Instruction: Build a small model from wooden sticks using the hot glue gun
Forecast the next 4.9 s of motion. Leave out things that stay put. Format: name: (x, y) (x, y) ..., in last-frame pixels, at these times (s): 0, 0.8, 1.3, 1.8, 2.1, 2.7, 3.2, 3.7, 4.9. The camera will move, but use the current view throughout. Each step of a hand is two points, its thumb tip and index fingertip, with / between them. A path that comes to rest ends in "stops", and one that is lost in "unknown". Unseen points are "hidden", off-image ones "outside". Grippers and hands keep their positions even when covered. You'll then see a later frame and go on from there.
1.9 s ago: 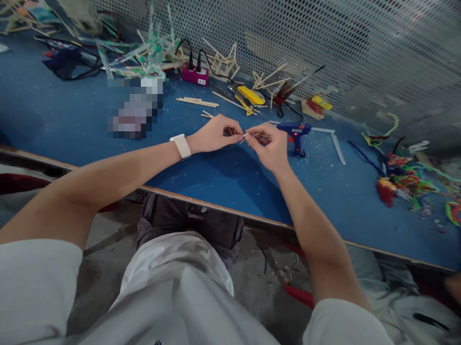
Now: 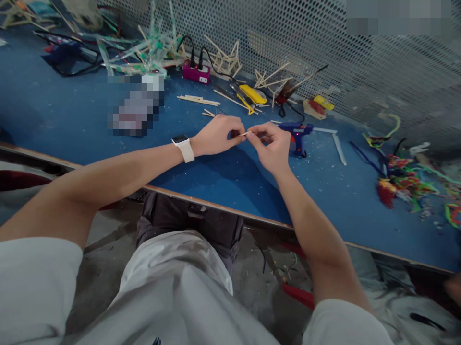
right hand: (245, 131)/(246, 134) (249, 130)/(253, 133) (247, 134)/(247, 142) (246, 139)/(251, 148) (246, 138)/(251, 150) (247, 139)/(253, 151) (249, 140)/(252, 151) (244, 146)/(250, 154) (247, 136)/(246, 138)

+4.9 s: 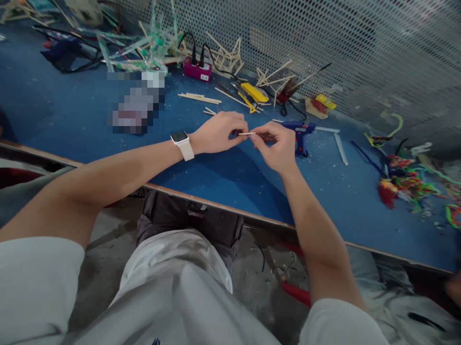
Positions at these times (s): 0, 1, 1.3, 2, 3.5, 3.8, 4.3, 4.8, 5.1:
left hand: (244, 136)/(243, 141) (244, 135)/(239, 141) (244, 133)/(238, 139) (244, 133)/(239, 139) (241, 129)/(233, 137) stops
right hand: (248, 135)/(248, 137) (248, 133)/(246, 136) (248, 132)/(246, 131) (249, 137)/(249, 123) (259, 129)/(256, 128) (250, 139)/(262, 130) (259, 155)/(268, 152) (252, 163)/(266, 160) (250, 167)/(262, 165)

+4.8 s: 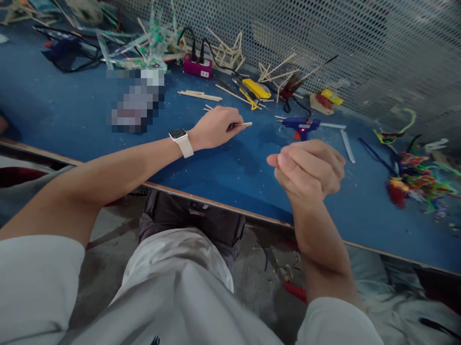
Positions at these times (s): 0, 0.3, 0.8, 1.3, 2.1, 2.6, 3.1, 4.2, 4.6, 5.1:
left hand: (244, 126)/(233, 135) (246, 127)/(233, 136) (246, 126)/(235, 133) (245, 130)/(240, 138) (251, 122)/(243, 134) (246, 134)/(240, 141) (248, 133)/(242, 137) stops
right hand: (252, 162)/(267, 158) (250, 165)/(263, 163) (282, 117)/(278, 137) (248, 133)/(247, 134) (297, 106)/(284, 116) (248, 131)/(247, 133) (252, 126)/(253, 131) (244, 133)/(248, 133) (247, 131)/(250, 133) (246, 130)/(251, 131)

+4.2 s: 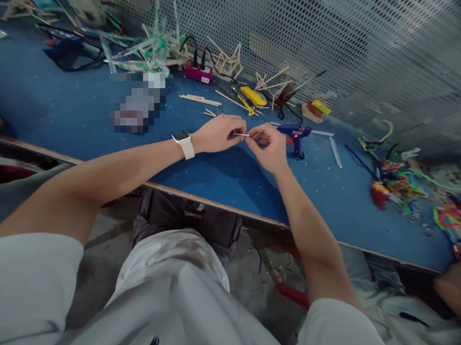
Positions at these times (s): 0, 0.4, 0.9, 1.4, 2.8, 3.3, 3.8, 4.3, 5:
narrow glued wooden stick piece: (243, 135) (244, 135) (245, 133) (244, 133) (242, 135) (240, 134) (237, 123) (237, 127) (237, 131)
left hand: (240, 138)/(242, 139) (241, 137)/(241, 139) (240, 136)/(238, 138) (240, 136)/(238, 138) (239, 137)/(237, 139) (242, 137)/(237, 142) (240, 126)/(232, 134) (239, 130)/(233, 136) (239, 132)/(231, 138)
right hand: (243, 136)/(246, 137) (246, 135)/(248, 137) (245, 134)/(249, 135) (243, 135)/(248, 137) (245, 133)/(246, 137) (245, 136)/(244, 138) (240, 123)/(242, 126) (240, 128)/(242, 131) (246, 126)/(245, 131)

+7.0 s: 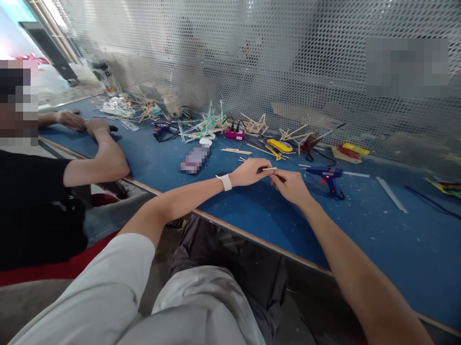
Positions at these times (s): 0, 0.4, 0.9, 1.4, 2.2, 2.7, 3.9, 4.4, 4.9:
short flat wooden stick: hidden hidden hidden hidden hidden hidden (240, 149) (260, 172) (263, 174)
left hand: (273, 170)/(266, 175) (272, 170)/(265, 176) (274, 167)/(271, 171) (273, 172)/(275, 168) (269, 168)/(270, 170) (236, 152)/(240, 152) (234, 151)/(237, 154) (261, 171)/(260, 170) (263, 171)/(263, 172)
right hand: (265, 173)/(271, 185) (267, 175)/(271, 186) (266, 175)/(269, 172) (268, 173)/(270, 174) (266, 173)/(269, 175) (270, 171)/(271, 175) (267, 173)/(268, 177) (273, 166)/(278, 169) (272, 165)/(275, 172)

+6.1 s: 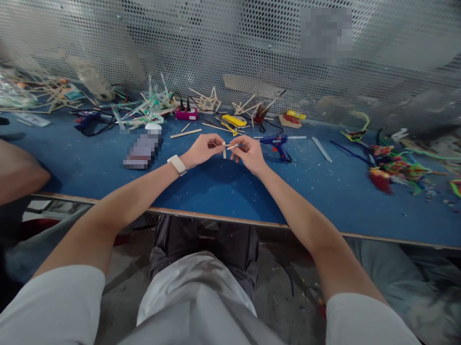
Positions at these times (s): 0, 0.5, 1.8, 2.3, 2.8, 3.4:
narrow glued wooden stick piece: (233, 147) (232, 146) (231, 151) (230, 156) stops
left hand: (225, 149)/(223, 148) (226, 148)/(223, 148) (230, 150)/(223, 150) (224, 156)/(224, 156) stops
right hand: (227, 147)/(231, 146) (227, 148)/(230, 147) (226, 151)/(227, 151) (228, 157)/(226, 157) stops

